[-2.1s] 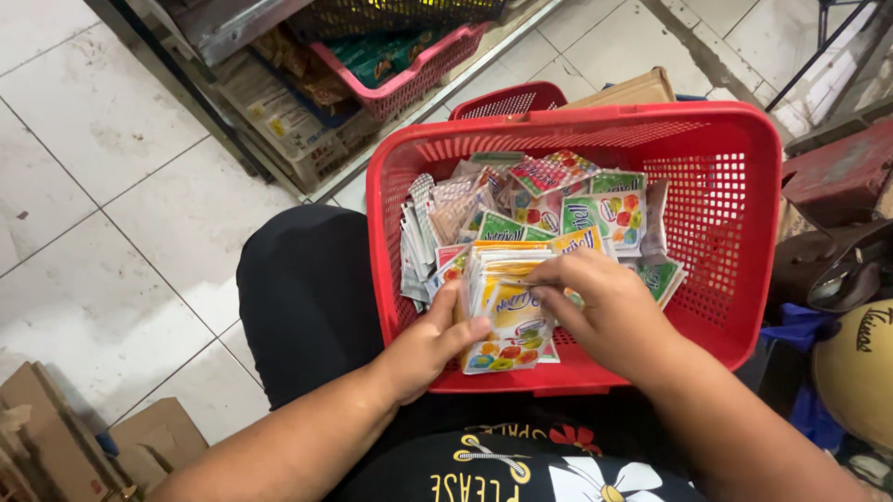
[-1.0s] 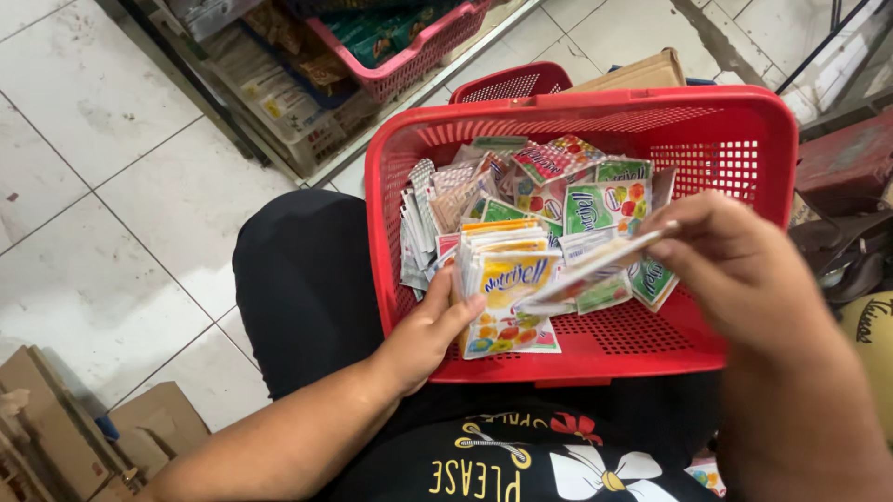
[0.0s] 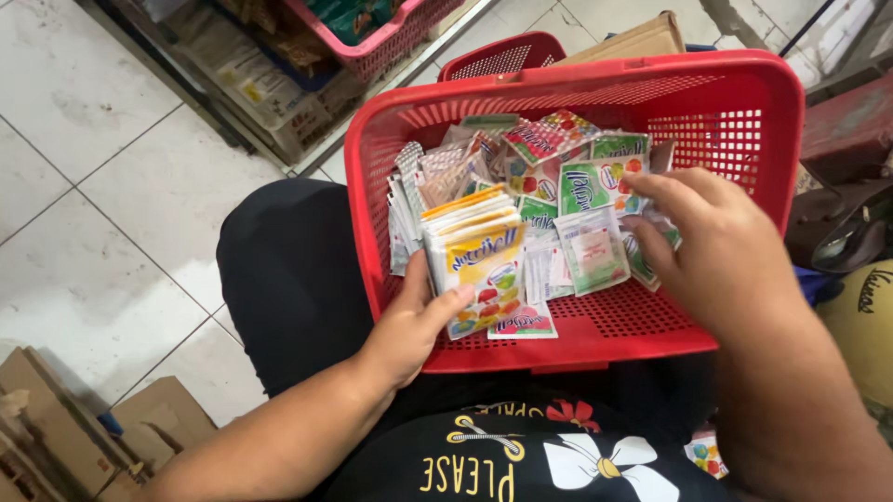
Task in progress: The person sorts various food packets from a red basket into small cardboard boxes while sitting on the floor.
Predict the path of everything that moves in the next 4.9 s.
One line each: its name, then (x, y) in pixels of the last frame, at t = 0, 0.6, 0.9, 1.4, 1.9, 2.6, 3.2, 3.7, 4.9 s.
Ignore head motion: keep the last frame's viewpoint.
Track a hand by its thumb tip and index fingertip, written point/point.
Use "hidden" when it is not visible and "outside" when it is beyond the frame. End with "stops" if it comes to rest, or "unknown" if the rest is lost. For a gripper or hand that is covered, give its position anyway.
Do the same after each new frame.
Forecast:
yellow Nutrijell box of packets: (474, 262) (462, 253) (461, 253) (462, 248) (459, 250) (486, 267) (508, 293) (508, 300) (566, 349)
yellow Nutrijell packet: (483, 276) (475, 263) (475, 263) (477, 258) (474, 260) (491, 278) (514, 271) hidden hidden
yellow Nutrijell packet: hidden hidden hidden hidden (638, 270) (628, 269) (519, 306) (513, 309) (571, 372)
orange Nutrijell packet: (593, 250) (589, 228) (566, 252) (558, 257) stops
green Nutrijell packet: (645, 257) (645, 257) (645, 257) (637, 254) (599, 231) (581, 228) stops
left hand: (466, 289)/(459, 244) (450, 277)/(445, 234) (450, 276)/(446, 233) (452, 275)/(447, 231) (449, 274)/(444, 232) (457, 278)/(462, 242) (473, 288)/(494, 275) (475, 287)/(499, 272) (541, 366)/(544, 305)
right hand: (634, 227)/(634, 185) (604, 295)/(580, 266) (596, 315)/(571, 298) (660, 256)/(654, 242) (644, 239)/(616, 187) (672, 299)/(686, 291) (566, 324)/(550, 308) (523, 314)/(523, 242) (620, 312)/(601, 286)

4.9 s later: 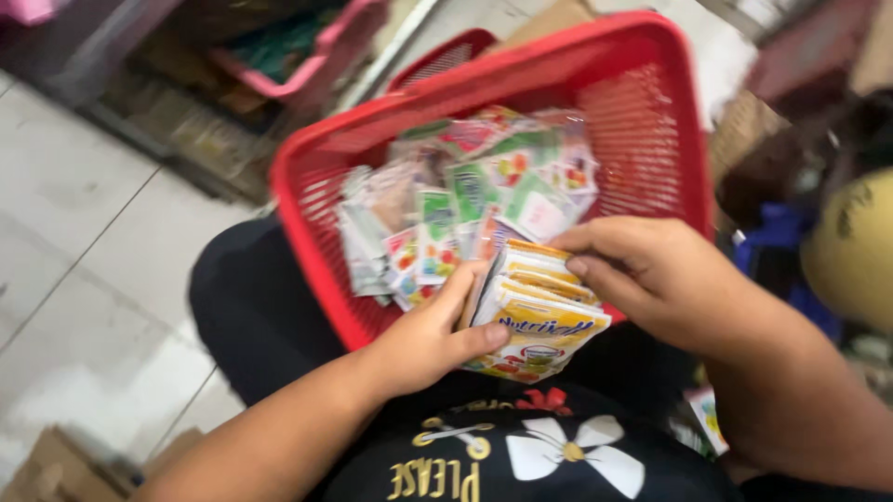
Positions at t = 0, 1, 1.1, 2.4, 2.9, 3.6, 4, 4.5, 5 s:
yellow Nutrijell box of packets: (536, 312) outside outside (717, 480) (717, 480) hidden hidden hidden hidden
green Nutrijell packet: (539, 211) (539, 211) (539, 211) (539, 211) (539, 211) hidden hidden (579, 164) (585, 175)
green and pink Nutrijell box: hidden (826, 458) (826, 458) (842, 453) (654, 360) (456, 152) (463, 165) (452, 180) (402, 160)
left hand: (506, 333)/(508, 271) (656, 396)/(649, 307) (671, 388)/(669, 308) (674, 385)/(688, 323) (624, 402)/(655, 292) (450, 207)/(419, 140) (455, 222)/(420, 146) (452, 239)/(407, 165) (427, 240)/(351, 167)
right hand: (577, 266)/(555, 243) outside/(823, 493) outside outside (717, 303)/(745, 286) (545, 216)/(559, 150) (547, 220)/(552, 158) (613, 132)/(608, 113) (522, 294)/(520, 271)

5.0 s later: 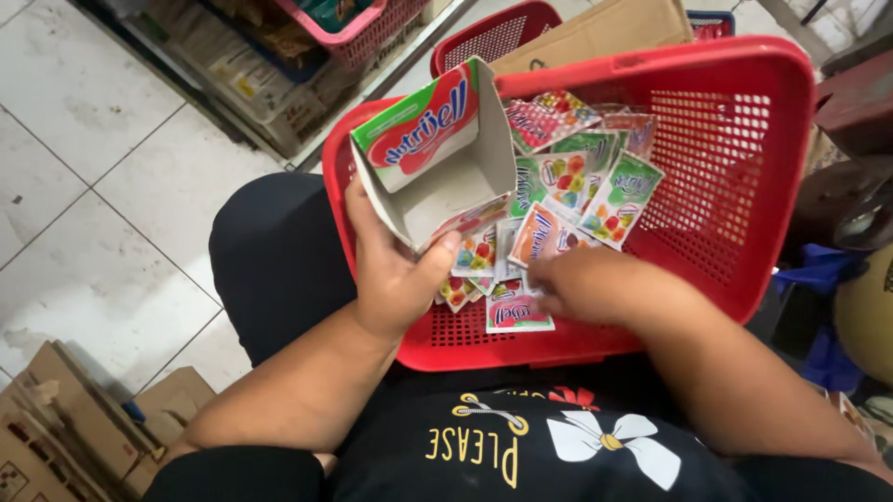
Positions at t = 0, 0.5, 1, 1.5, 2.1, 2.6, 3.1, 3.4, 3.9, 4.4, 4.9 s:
green and pink Nutrijell box: (435, 156) (478, 169) (504, 192) (508, 218) (521, 234) (478, 194) (483, 194) (481, 196) (472, 218) (497, 232) (502, 239)
pink Nutrijell packet: (518, 311) (497, 324) (614, 306) (563, 175) (523, 220) (465, 167) (466, 168) (462, 173) (448, 200) (473, 218) hidden
pink Nutrijell packet: (548, 120) (548, 120) (548, 120) (548, 120) (548, 120) (548, 120) (553, 123) (554, 157) (541, 148) (581, 150) (488, 220)
left hand: (452, 239)/(387, 157) (472, 248)/(433, 163) (497, 245)/(472, 183) (505, 263)/(476, 189) (509, 275)/(492, 195) (476, 231)/(443, 169) (479, 231)/(446, 171) (479, 239)/(439, 173) (479, 270)/(435, 205) (496, 275)/(458, 210) (495, 283)/(467, 212)
right hand: (534, 304)/(534, 281) (527, 343)/(512, 321) (651, 265)/(634, 287) (594, 161)/(598, 124) (564, 195)/(586, 145) (576, 194)/(602, 126) (563, 182)/(555, 150) (570, 223)/(563, 207) (545, 191)/(539, 168) (642, 155)/(677, 111) (525, 222)/(521, 180)

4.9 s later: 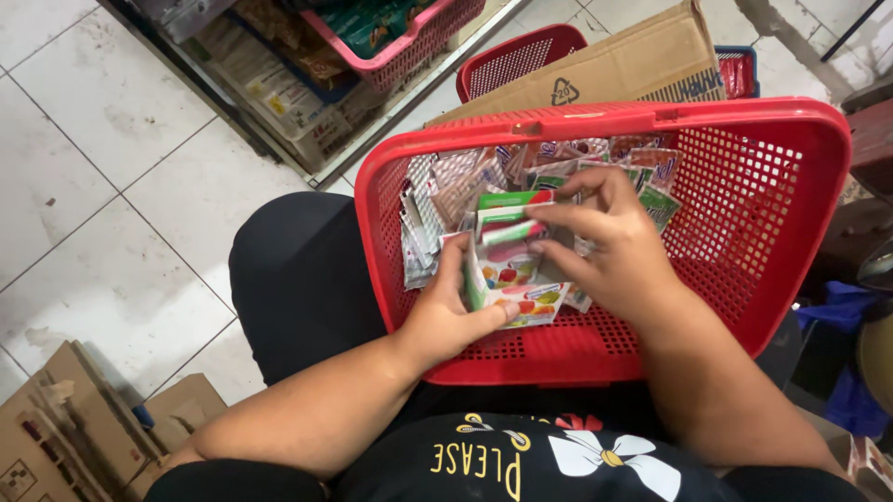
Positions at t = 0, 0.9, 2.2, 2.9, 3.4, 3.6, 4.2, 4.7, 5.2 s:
green and pink Nutrijell box: (516, 262) (460, 217) (461, 225) (506, 251) (516, 276) (517, 279) (485, 229) (471, 223) (468, 223)
pink Nutrijell packet: (513, 244) (451, 204) (432, 210) (488, 239) hidden hidden hidden hidden hidden
pink Nutrijell packet: hidden hidden (570, 221) (648, 198) (530, 223) (528, 237) (478, 217) (466, 209) (463, 209)
green Nutrijell packet: hidden hidden hidden hidden (623, 186) (623, 186) (623, 186) (623, 186) (565, 213)
left hand: (509, 305)/(484, 235) (464, 268)/(435, 209) (463, 272)/(429, 207) (498, 296)/(471, 228) (513, 312)/(493, 241) (513, 314)/(492, 239) (485, 277)/(454, 207) (471, 270)/(445, 203) (468, 267)/(445, 207)
right hand: (542, 247)/(539, 206) (559, 294)/(537, 277) (604, 222)/(614, 202) (709, 197)/(706, 204) (549, 258)/(573, 255) (551, 251)/(586, 246) (569, 230)/(571, 208) (532, 294)/(515, 263) (589, 210)/(592, 197)

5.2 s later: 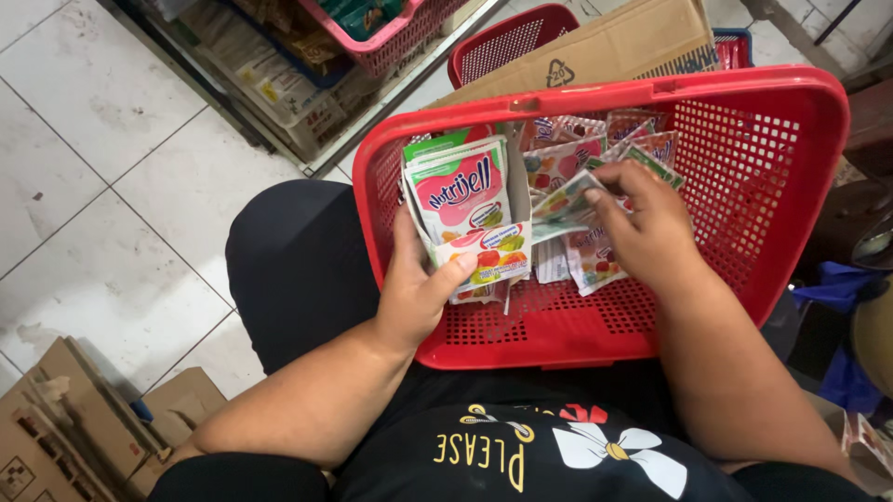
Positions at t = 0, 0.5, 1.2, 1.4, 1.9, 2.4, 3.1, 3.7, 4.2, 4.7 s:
green and pink Nutrijell box: (467, 212) (469, 208) (471, 210) (470, 210) (483, 214) (528, 268) (547, 277) (533, 299) (488, 232) (479, 224)
pink Nutrijell packet: (462, 198) (462, 194) (463, 193) (462, 194) (477, 199) (526, 258) hidden hidden hidden hidden
pink Nutrijell packet: hidden hidden (596, 222) (595, 229) (612, 255) (593, 230) (558, 268) (537, 287) (493, 232) (484, 227)
green Nutrijell packet: (569, 202) (634, 178) (634, 178) (634, 178) (634, 178) (634, 178) (634, 178) (634, 178) (634, 178) (611, 176)
left hand: (468, 258)/(443, 196) (469, 256)/(444, 193) (472, 254)/(442, 191) (471, 251)/(443, 191) (487, 255)/(458, 198) (522, 308)/(502, 237) (529, 323)/(518, 245) (525, 303)/(513, 250) (467, 237)/(464, 194) (459, 231)/(459, 193)
right hand: (592, 197)/(595, 183) (565, 270)/(551, 266) (544, 270)/(529, 247) (545, 280)/(534, 267) (679, 228)/(659, 235) (622, 232)/(645, 185) (564, 248)/(583, 197) (577, 209)/(579, 187) (545, 238)/(536, 178) (618, 185)/(613, 170)

